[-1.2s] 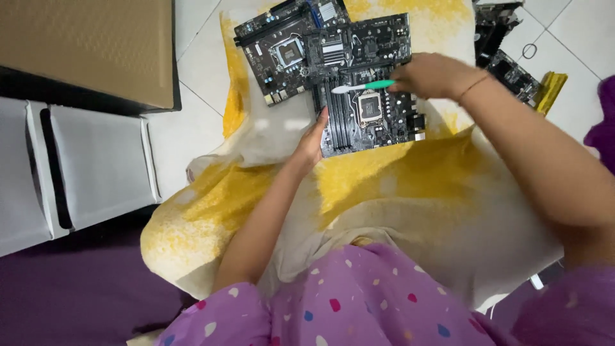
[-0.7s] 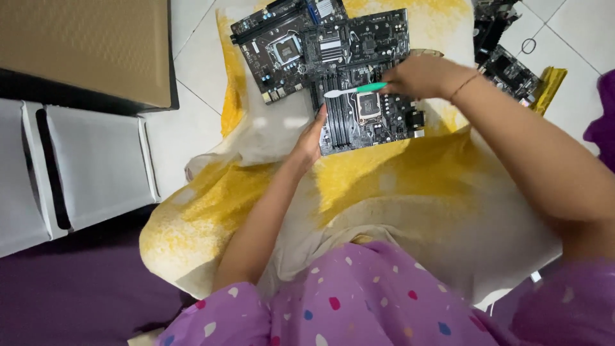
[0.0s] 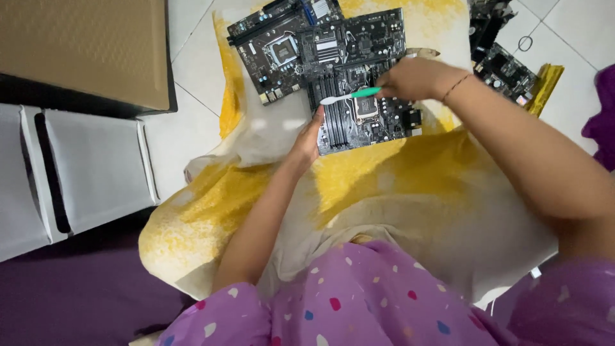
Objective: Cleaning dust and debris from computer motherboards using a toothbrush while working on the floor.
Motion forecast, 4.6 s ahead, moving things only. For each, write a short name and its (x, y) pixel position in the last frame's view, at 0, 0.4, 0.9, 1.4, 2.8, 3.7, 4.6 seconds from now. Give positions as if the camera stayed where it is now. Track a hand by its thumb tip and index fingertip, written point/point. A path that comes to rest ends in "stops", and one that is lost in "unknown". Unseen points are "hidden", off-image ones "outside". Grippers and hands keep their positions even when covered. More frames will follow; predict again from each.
green and white toothbrush: (355, 94) (360, 96) (370, 98) (359, 109) (375, 113) (358, 129) (376, 129)
right hand: (376, 94)/(391, 98) (381, 97)/(396, 102) (393, 101)/(400, 107) (384, 109)/(389, 111) (395, 116)/(404, 119) (378, 125)/(386, 128) (395, 130)/(398, 132)

